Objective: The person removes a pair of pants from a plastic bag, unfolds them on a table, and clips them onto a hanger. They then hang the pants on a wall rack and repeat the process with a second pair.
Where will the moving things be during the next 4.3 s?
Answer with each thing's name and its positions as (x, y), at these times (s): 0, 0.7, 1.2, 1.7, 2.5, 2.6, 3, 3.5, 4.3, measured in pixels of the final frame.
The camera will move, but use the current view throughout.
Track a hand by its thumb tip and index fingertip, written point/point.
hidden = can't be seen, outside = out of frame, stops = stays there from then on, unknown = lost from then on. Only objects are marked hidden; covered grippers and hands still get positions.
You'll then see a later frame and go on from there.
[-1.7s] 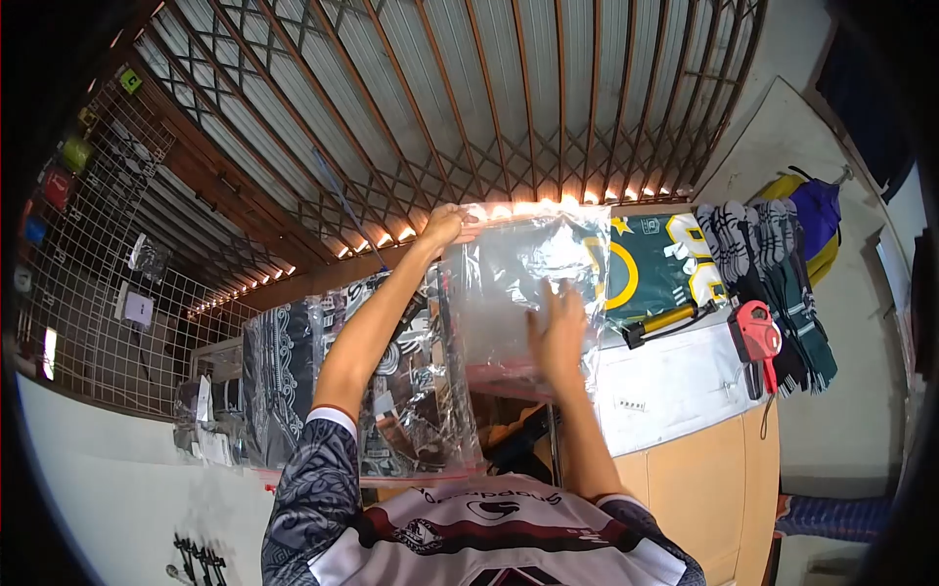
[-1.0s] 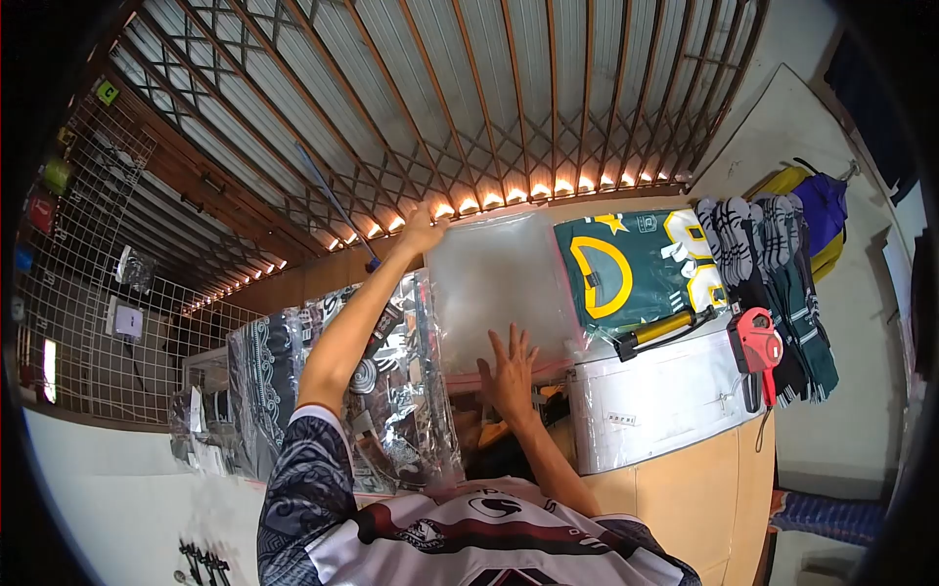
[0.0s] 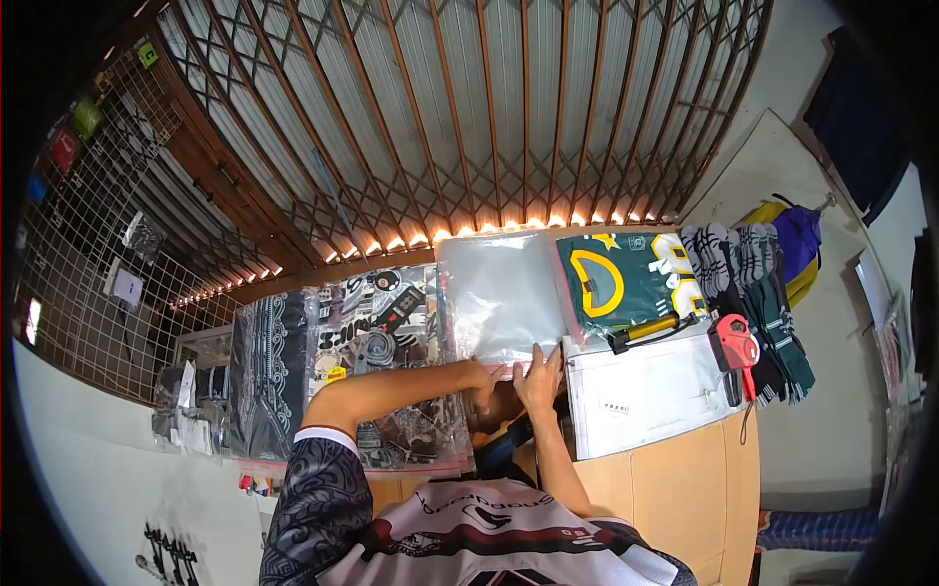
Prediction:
clear plastic bag: (502, 297) (507, 320) stops
left hand: (483, 413)/(503, 365) (499, 514)/(523, 466) (419, 577)/(423, 551) outside outside outside outside outside outside
right hand: (518, 366)/(539, 344) (503, 464)/(516, 450) (508, 565)/(514, 562) outside outside outside outside outside outside

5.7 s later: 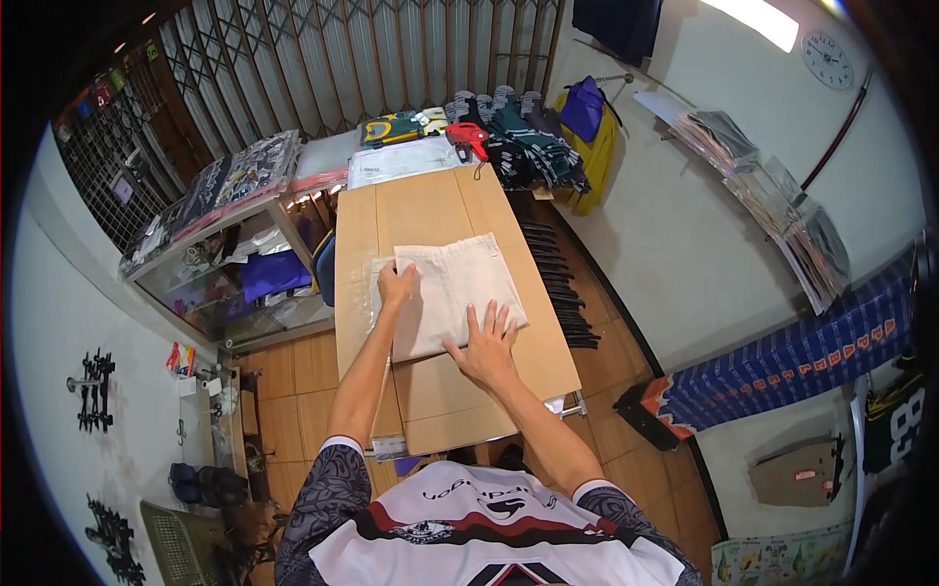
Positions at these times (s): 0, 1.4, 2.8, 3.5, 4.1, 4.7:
beige pants with red tags: (455, 293) (457, 340) (456, 315) stops
left hand: (413, 268)/(400, 260) (472, 393)/(447, 362) outside (210, 520)/(205, 514) (138, 459)/(137, 455) (103, 430)/(112, 428)
right hand: (447, 343)/(475, 306) (480, 382)/(493, 350) (288, 542)/(278, 531) (206, 483)/(203, 474) (153, 423)/(156, 421) (112, 391)/(116, 390)

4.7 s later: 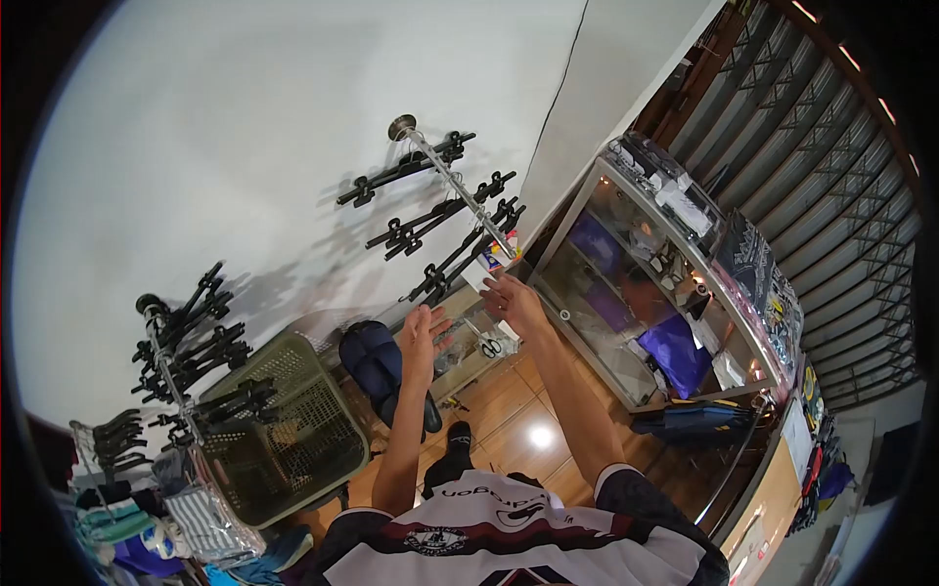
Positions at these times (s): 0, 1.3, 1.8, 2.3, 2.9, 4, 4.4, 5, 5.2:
black clip hanger: (464, 255) (623, 581) outside outside outside (767, 537) stops
left hand: (423, 308)/(427, 304) (594, 560)/(595, 554) outside outside outside (755, 532)/(759, 516) stops
right hand: (501, 278)/(494, 272) (619, 580)/(616, 578) outside outside outside (775, 556)/(774, 555) (776, 553)/(775, 553) (777, 550)/(780, 548) (783, 544)/(788, 540)

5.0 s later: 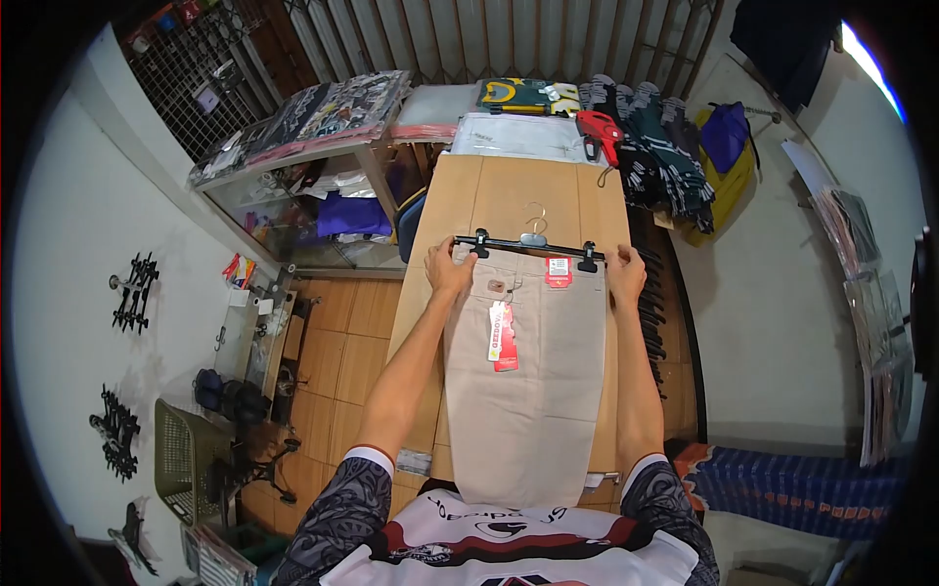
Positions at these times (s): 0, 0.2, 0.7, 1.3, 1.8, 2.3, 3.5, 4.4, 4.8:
beige pants with red tags: (525, 369) (525, 369) (515, 362) (513, 362) (513, 364) (511, 366) (532, 375) (544, 365) (542, 361)
left hand: (474, 257)/(451, 238) (473, 257)/(450, 239) (468, 258)/(456, 249) (460, 247)/(457, 248) (459, 246)/(457, 249) (459, 245)/(459, 250) (514, 247)/(508, 241) (606, 206)/(581, 225) (603, 194)/(581, 214)
right hand: (609, 252)/(620, 247) (562, 237)/(573, 224) (477, 246)/(480, 226) (484, 212)/(486, 214) (480, 219)/(482, 221) (478, 225)/(478, 226) (587, 277)/(598, 264) (597, 263)/(597, 263) (597, 265)/(595, 264)

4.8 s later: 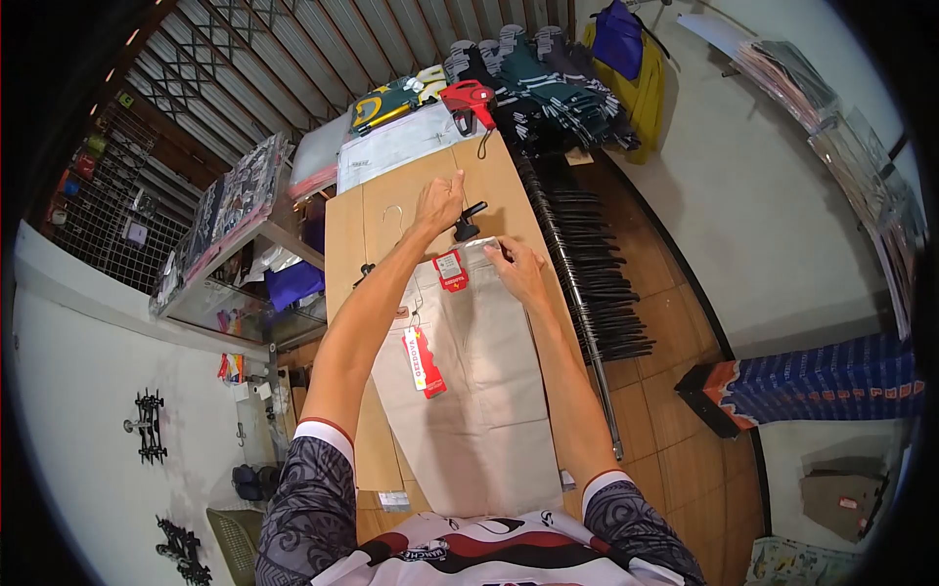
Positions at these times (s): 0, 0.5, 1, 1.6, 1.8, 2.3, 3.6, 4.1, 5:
beige pants with red tags: (464, 374) (465, 380) (463, 378) (464, 394) (463, 420) (507, 544) outside outside (836, 534)
black clip hanger: (418, 243) (422, 256) (424, 256) (448, 265) (468, 296) (560, 480) outside outside (855, 510)
left hand: (463, 172)/(453, 203) (476, 192)/(463, 220) (437, 243)/(428, 234) (341, 341)/(351, 349) (323, 397)/(339, 401) (383, 579)/(396, 567) outside unknown
right hand: (485, 250)/(487, 248) (491, 244)/(493, 246) (481, 257)/(491, 244) (507, 308)/(511, 283) (528, 384)/(535, 356) outside unknown

